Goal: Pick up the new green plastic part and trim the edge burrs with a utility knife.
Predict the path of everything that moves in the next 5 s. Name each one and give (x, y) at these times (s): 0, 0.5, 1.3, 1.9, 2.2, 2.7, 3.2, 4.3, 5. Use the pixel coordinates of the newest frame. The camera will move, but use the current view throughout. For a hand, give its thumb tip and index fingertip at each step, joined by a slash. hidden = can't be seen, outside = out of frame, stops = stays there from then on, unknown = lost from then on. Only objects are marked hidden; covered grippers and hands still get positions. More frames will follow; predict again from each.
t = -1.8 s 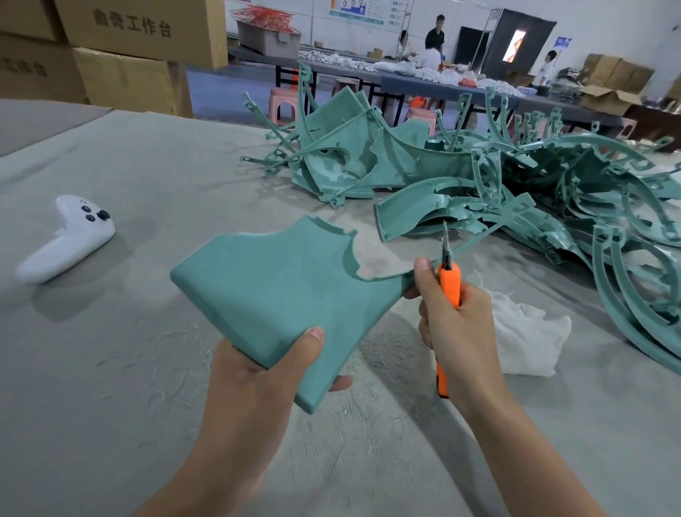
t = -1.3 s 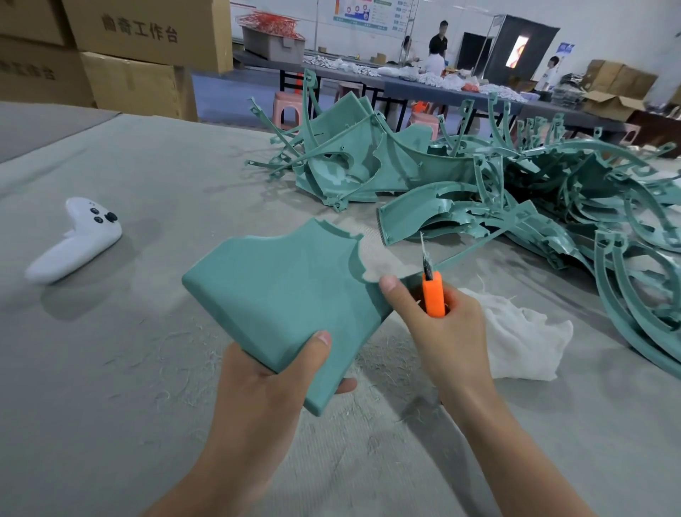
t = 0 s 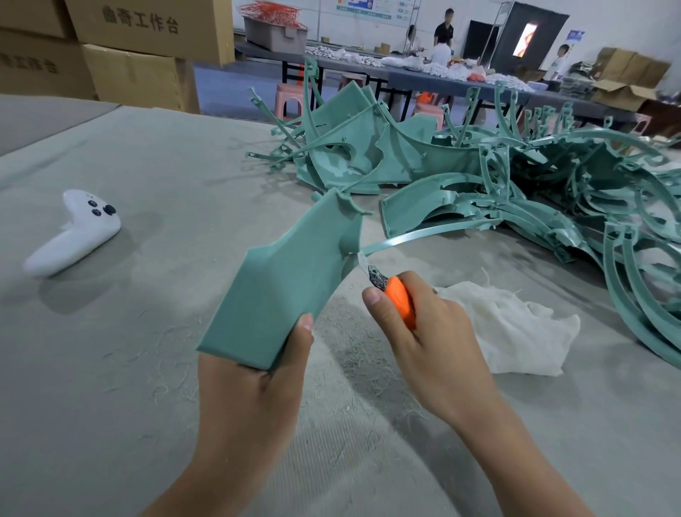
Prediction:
green plastic part: (300, 273) (302, 274) (299, 274) (310, 286) (311, 285) (304, 286) (303, 285) (325, 298) (309, 289)
orange utility knife: (405, 311) (404, 312) (461, 285) (427, 318) (431, 316) (441, 314) (449, 314) (381, 305) (393, 331)
left hand: (306, 320)/(291, 304) (310, 320)/(304, 326) (313, 317)/(308, 306) (329, 332)/(326, 319) (330, 332)/(328, 313) (325, 328)/(330, 323) (322, 328)/(323, 315) (310, 318)/(327, 273) (276, 327)/(284, 265)
right hand: (367, 292)/(398, 322) (369, 295)/(402, 323) (429, 251)/(457, 300) (380, 294)/(373, 289) (379, 291)/(378, 291) (400, 281)/(398, 288) (395, 277)/(413, 293) (375, 296)/(352, 340) (348, 318)/(397, 344)

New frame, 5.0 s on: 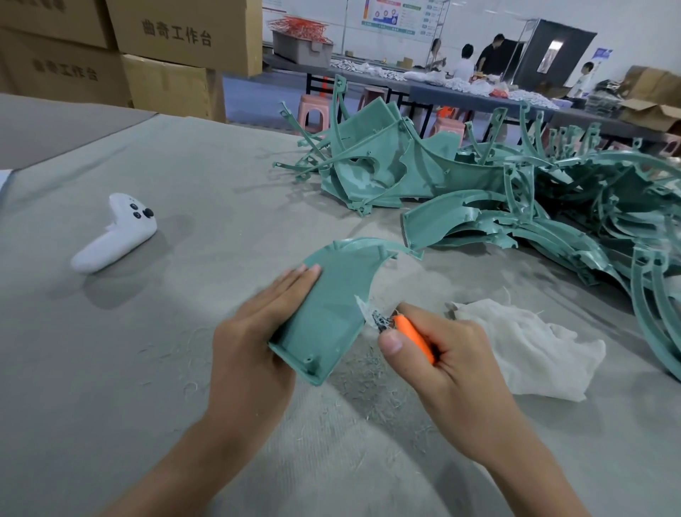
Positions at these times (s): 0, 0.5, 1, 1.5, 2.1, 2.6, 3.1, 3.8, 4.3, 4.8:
green plastic part: (335, 298) (353, 309) (357, 314) (356, 315) (359, 319) (327, 276) (314, 276) (313, 286) (311, 287) (247, 265)
orange utility knife: (421, 345) (437, 324) (470, 307) (447, 346) (437, 352) (430, 358) (428, 349) (418, 350) (417, 352) (440, 324)
left hand: (302, 334)/(314, 274) (312, 341)/(328, 282) (318, 326)/(334, 280) (315, 331)/(328, 272) (315, 334)/(325, 282) (307, 303)/(323, 308) (325, 310)/(331, 293) (324, 315)/(324, 303) (323, 313)/(319, 299) (272, 288)/(273, 286)
right hand: (381, 330)/(422, 358) (398, 301)/(434, 342) (442, 276)/(465, 327) (416, 298)/(406, 339) (392, 316)/(418, 344) (418, 364)/(377, 360) (402, 294)/(386, 319) (383, 318)/(388, 305) (380, 325)/(421, 243) (384, 328)/(414, 320)

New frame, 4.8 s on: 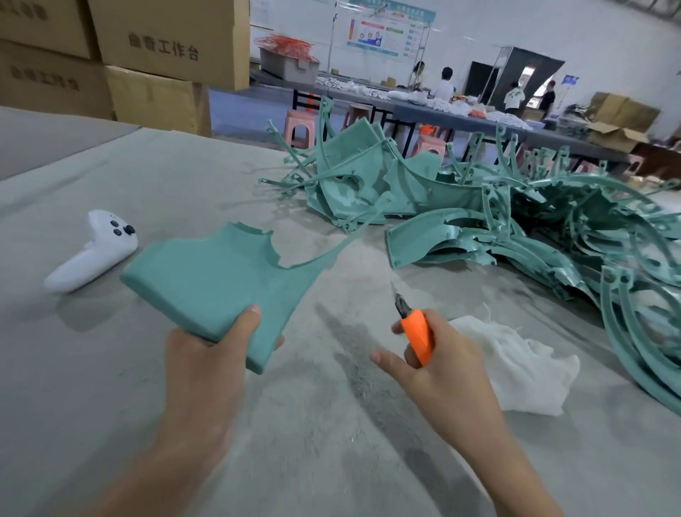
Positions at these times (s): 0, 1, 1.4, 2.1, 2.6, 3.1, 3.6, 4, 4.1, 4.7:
green plastic part: (232, 286) (278, 290) (284, 294) (298, 304) (319, 347) (318, 354) (321, 351) (314, 310) (314, 310) (275, 282)
orange utility knife: (424, 343) (431, 361) (406, 371) (459, 376) (398, 395) (406, 384) (417, 360) (455, 371) (463, 372) (435, 387)
left hand: (257, 309)/(258, 307) (288, 319)/(291, 294) (296, 319)/(297, 296) (285, 326)/(289, 306) (283, 374)/(314, 327) (286, 382)/(308, 337) (292, 379)/(313, 335) (296, 340)/(304, 302) (296, 337)/(302, 305) (286, 310)/(282, 283)
right hand: (368, 348)/(398, 339) (408, 315)/(422, 347) (399, 318)/(403, 312) (506, 278)/(466, 290) (418, 320)/(380, 351) (396, 363)/(392, 385) (407, 336)/(414, 354) (517, 268)/(434, 301) (526, 274)/(446, 300) (451, 335)/(443, 323)

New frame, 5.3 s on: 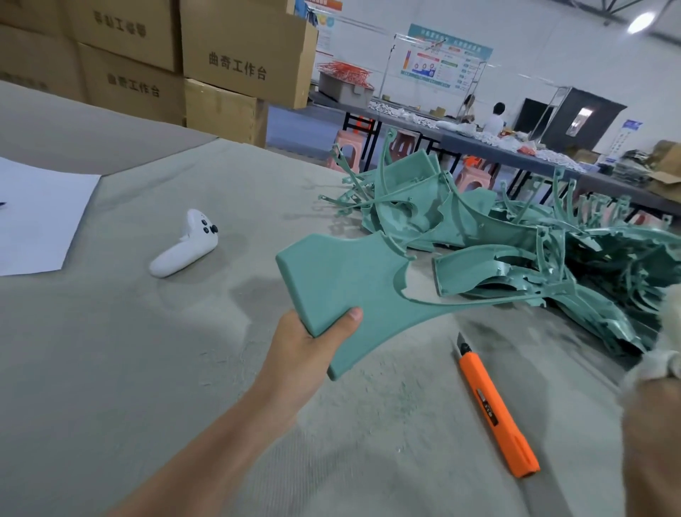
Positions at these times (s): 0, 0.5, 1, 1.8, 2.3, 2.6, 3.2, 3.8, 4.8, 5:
green plastic part: (356, 290) (359, 290) (360, 285) (349, 305) (361, 293) (343, 290) (337, 288) (355, 299) (363, 306) (345, 295)
orange utility knife: (494, 408) (481, 394) (624, 351) (414, 267) (497, 297) (466, 330) (418, 350) (418, 348) (461, 338) (426, 356)
left hand: (362, 309)/(362, 296) (363, 306)/(365, 293) (358, 307)/(356, 318) (379, 331)/(368, 345) (358, 309)/(338, 341) (310, 310)/(322, 280) (284, 330)/(301, 266) (310, 333)/(329, 277) (329, 338)/(349, 287) (321, 323)/(320, 325)

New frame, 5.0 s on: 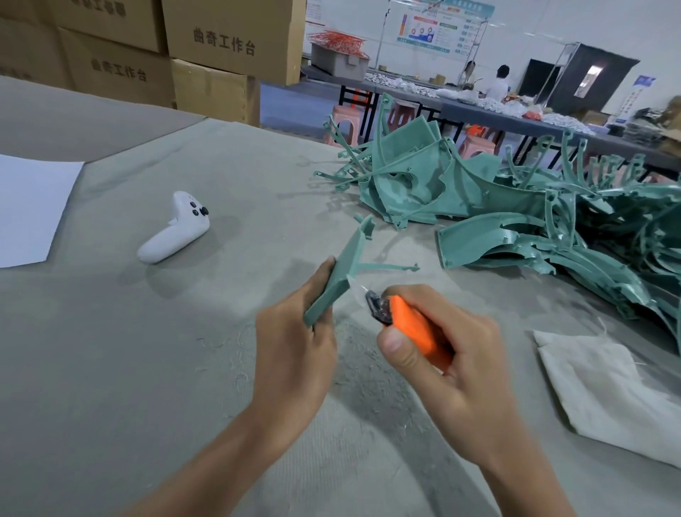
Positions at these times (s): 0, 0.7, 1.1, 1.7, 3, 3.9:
orange utility knife: (418, 332) (418, 335) (423, 330) (402, 300) (381, 310) (382, 304)
left hand: (319, 303)/(318, 304) (322, 309)/(339, 280) (324, 310)/(339, 284) (341, 287)/(344, 301) (330, 308)/(325, 332) (328, 306)/(322, 331)
right hand: (380, 322)/(378, 322) (379, 328)/(375, 322) (381, 321)/(376, 310) (363, 293)/(378, 306) (339, 301)/(355, 316) (337, 296)/(358, 308)

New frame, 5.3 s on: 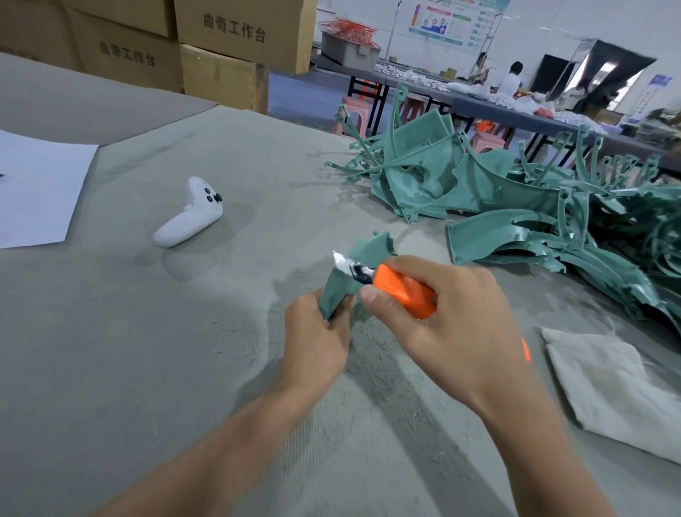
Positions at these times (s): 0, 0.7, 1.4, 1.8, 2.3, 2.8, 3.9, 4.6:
green plastic part: (356, 262) (358, 266) (355, 276) (361, 275) (361, 275) (364, 278) (364, 277) (367, 283)
orange utility knife: (408, 293) (405, 304) (419, 278) (426, 262) (426, 274) (426, 268) (454, 296) (459, 296)
left hand: (347, 294)/(339, 322) (343, 301)/(343, 325) (349, 294)/(346, 321) (350, 295)/(346, 322) (349, 296)/(345, 320) (350, 297)/(341, 321) (352, 296)/(348, 323) (354, 299)/(364, 331)
right hand: (365, 284)/(381, 291) (360, 295)/(377, 305) (382, 263)/(390, 271) (412, 243)/(406, 283) (393, 255)/(427, 297) (395, 252)/(389, 291) (407, 241)/(400, 300) (400, 236)/(399, 297)

